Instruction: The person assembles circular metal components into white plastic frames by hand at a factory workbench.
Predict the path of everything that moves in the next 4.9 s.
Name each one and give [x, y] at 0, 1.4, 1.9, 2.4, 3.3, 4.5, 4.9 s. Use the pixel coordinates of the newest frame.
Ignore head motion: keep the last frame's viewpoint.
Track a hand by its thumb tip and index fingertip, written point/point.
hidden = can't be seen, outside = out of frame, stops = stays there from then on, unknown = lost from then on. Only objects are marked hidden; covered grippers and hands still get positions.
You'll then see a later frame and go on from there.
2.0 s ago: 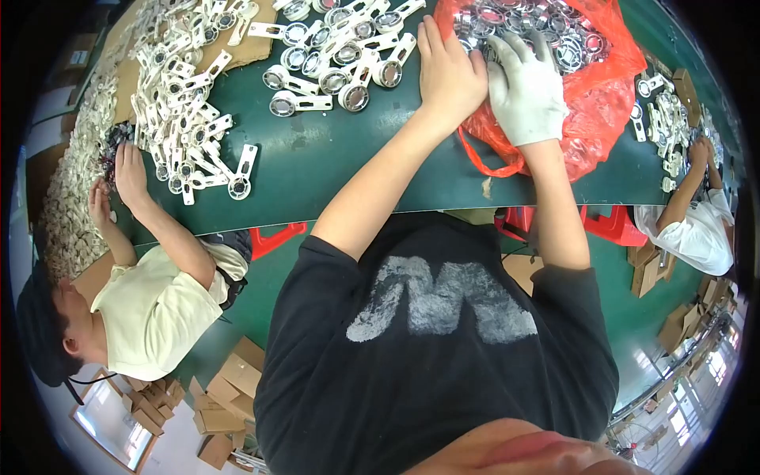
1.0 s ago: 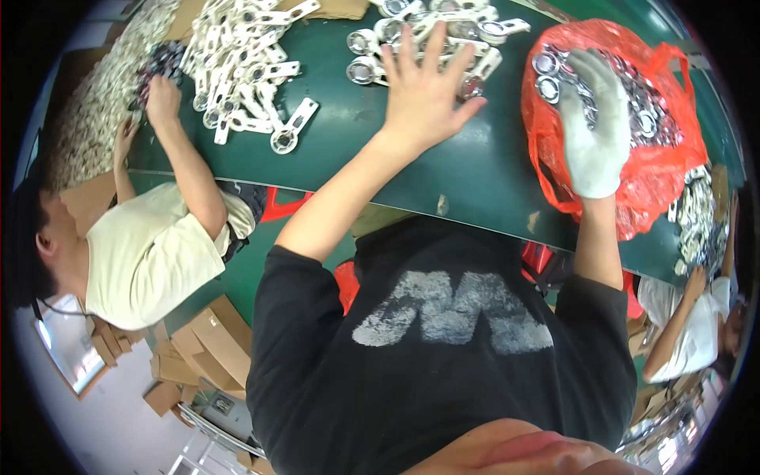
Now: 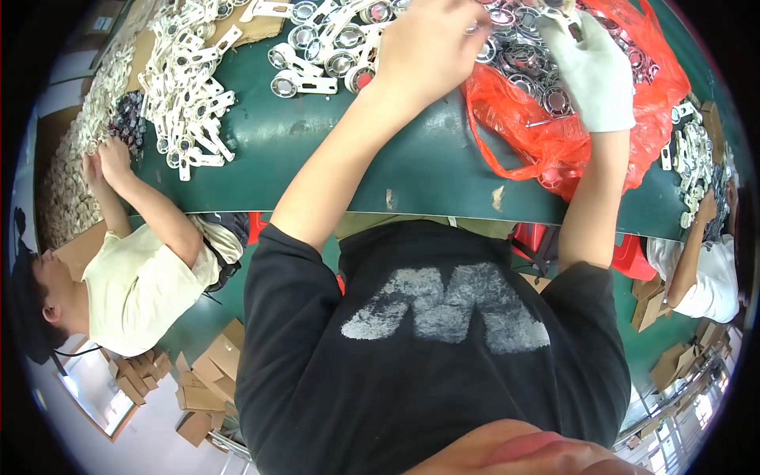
white plastic frame: [563, 14] [489, 86] [476, 83] hidden hidden hidden hidden
white plastic frame: hidden hidden hidden hidden [453, 64] [484, 71] [479, 78]
left hand: [485, 35]/[485, 13] [458, 81]/[468, 34] [466, 78]/[480, 51] [298, 4]/[285, 0] [440, 65]/[469, 46] [465, 78]/[485, 43] [473, 93]/[459, 43]
right hand: [537, 24]/[547, 20] [473, 81]/[484, 59] [449, 92]/[437, 71] [473, 67]/[468, 41] [449, 84]/[436, 76] [471, 80]/[483, 67] [470, 93]/[473, 62]

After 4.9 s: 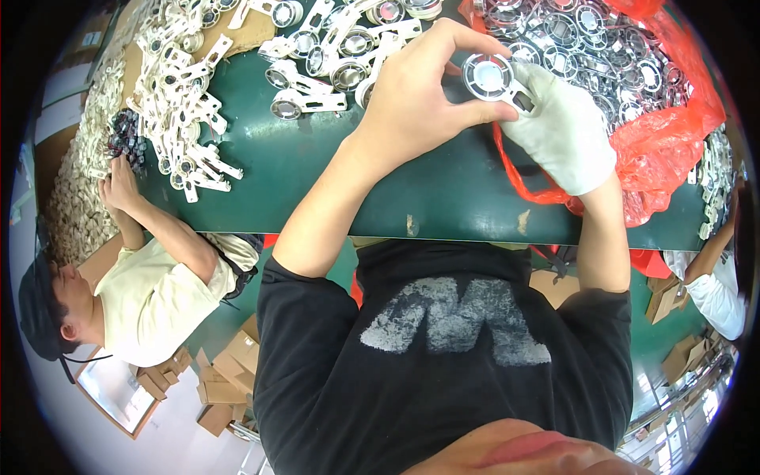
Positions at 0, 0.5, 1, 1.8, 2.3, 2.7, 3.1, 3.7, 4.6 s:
round chrome cap: [487, 76] [500, 105] [492, 110] hidden hidden hidden hidden hidden hidden
white plastic frame: hidden hidden hidden hidden [180, 99] [549, 37] [605, 30] [516, 103] [509, 114]
round chrome cap: hidden hidden hidden hidden hidden hidden hidden [489, 91] [498, 120]
left hand: [503, 111]/[490, 52] [510, 140]/[531, 81] [517, 120]/[537, 90] [223, 84]/[204, 81] [183, 107]/[179, 85] [511, 110]/[551, 100] [518, 68]/[522, 39] [485, 115]/[484, 92] [501, 160]/[539, 86]
right hand: [499, 107]/[502, 69] [489, 113]/[479, 113] [477, 124]/[476, 102] [499, 90]/[493, 45] [501, 93]/[481, 77] [545, 63]/[522, 40] [617, 50]/[603, 62] [507, 110]/[507, 96] [487, 135]/[480, 135]

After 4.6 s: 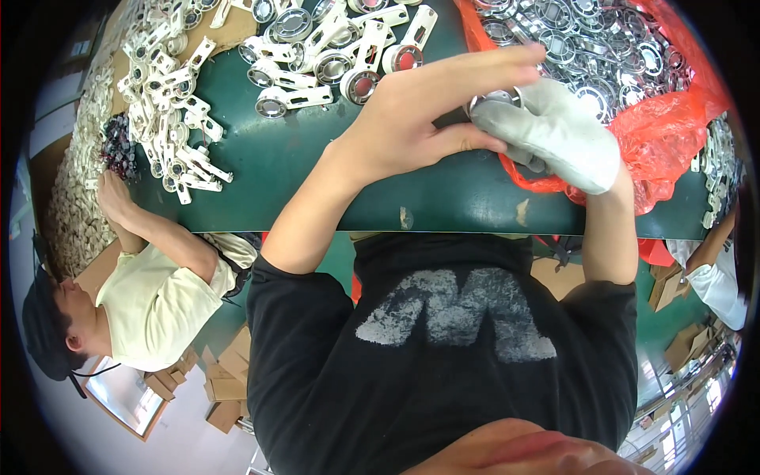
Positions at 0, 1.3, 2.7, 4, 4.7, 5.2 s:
white plastic frame: hidden hidden [533, 49] [517, 92] [489, 84] [496, 87]
round chrome cap: hidden hidden [511, 29] [488, 61] [478, 95] [485, 97]
left hand: [496, 149]/[535, 70] [175, 83]/[157, 74] [478, 40]/[500, 12] [504, 93]/[509, 41] [505, 112]/[522, 71] [502, 104]/[525, 67]
right hand: [480, 123]/[474, 123] [480, 87]/[471, 52] [528, 60]/[535, 97] [524, 101]/[498, 103] [470, 112]/[462, 77] [468, 107]/[467, 80]

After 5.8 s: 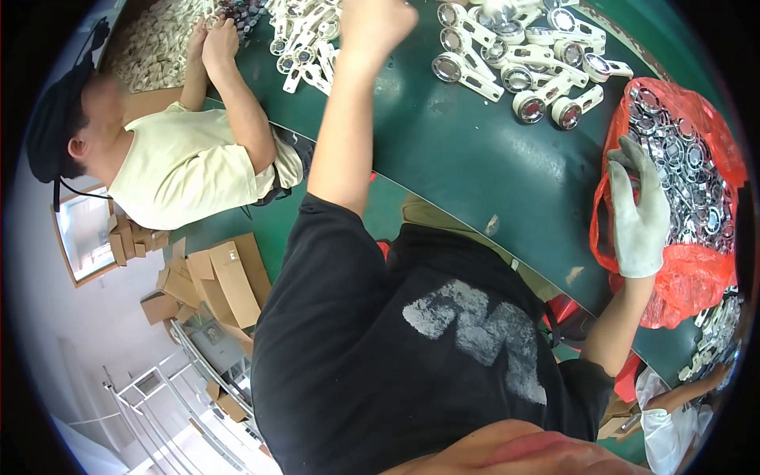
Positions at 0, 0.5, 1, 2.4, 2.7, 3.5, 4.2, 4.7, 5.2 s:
white plastic frame: hidden [352, 2] [732, 212] [634, 181] [630, 184] [621, 170] hidden hidden hidden
round chrome cap: hidden hidden hidden [623, 156] [617, 163] [612, 180] hidden hidden hidden
white plastic frame: outside outside outside outside outside outside outside outside [631, 179]
left hand: outside outside [668, 146]/[705, 157] [607, 181]/[641, 134] [598, 179]/[642, 146] [588, 179]/[644, 156] [559, 27]/[556, 30] [377, 4]/outside [585, 146]/[634, 156]
right hand: [616, 169]/[624, 139] [614, 169]/[620, 143] [722, 200]/[706, 169] [620, 190]/[604, 209] [613, 195]/[600, 214] [592, 179]/[590, 161] [609, 173]/[626, 139] [604, 173]/[609, 144] [604, 175]/[612, 144]

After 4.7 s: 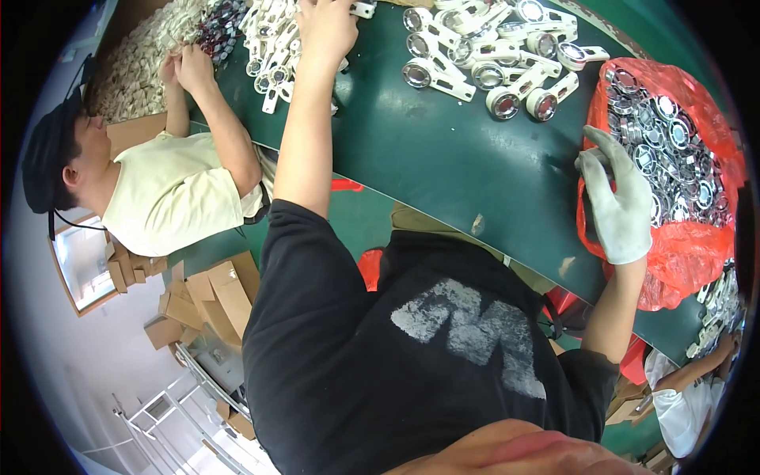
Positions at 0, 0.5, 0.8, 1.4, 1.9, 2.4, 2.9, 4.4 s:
white plastic frame: [354, 8] [611, 163] [713, 154] [642, 132] [617, 144] [608, 145] [599, 153] hidden
round chrome cap: hidden hidden hidden [618, 105] [595, 128] [602, 162] [581, 160] hidden
left hand: [348, 15]/outside [563, 136]/[614, 139] [632, 121]/[649, 103] [618, 134]/[624, 83] [578, 150]/[609, 111] [598, 176]/[635, 140] [591, 167]/[615, 149] [640, 146]/[664, 121]
right hand: [585, 160]/[588, 130] [585, 163]/[592, 130] [705, 160]/[683, 151] [643, 143]/[622, 138] [613, 156]/[598, 143] [590, 165]/[582, 156] [565, 167]/[577, 144] [670, 143]/[673, 137]

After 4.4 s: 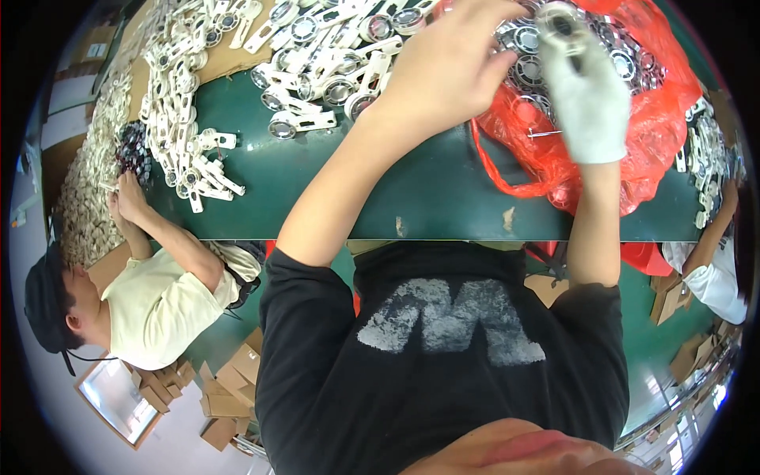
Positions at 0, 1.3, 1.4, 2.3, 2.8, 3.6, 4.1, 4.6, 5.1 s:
white plastic frame: [563, 32] [497, 108] [496, 110] [467, 105] hidden hidden hidden hidden hidden
round chrome cap: hidden [478, 93] [476, 94] [460, 116] hidden hidden hidden hidden hidden
white plastic frame: [217, 139] [217, 139] [217, 139] [217, 139] [217, 139] [229, 101] [572, 24] [495, 90] [498, 101]
round chrome cap: hidden hidden hidden hidden hidden hidden [510, 56] [472, 75] [478, 88]
left hand: [514, 62]/[523, 19] [485, 121]/[491, 67] [483, 122]/[487, 67] [478, 115]/[490, 95] [291, 16]/[293, 24] [232, 87]/[216, 78] [508, 56]/[503, 44] [472, 73]/[466, 45] [479, 113]/[476, 57]
right hand: [546, 36]/[551, 28] [479, 123]/[491, 115] [478, 127]/[489, 120] [445, 132]/[472, 145] [472, 101]/[469, 70] [464, 107]/[459, 63] [564, 31]/[557, 9] [479, 92]/[485, 63] [479, 106]/[479, 69]

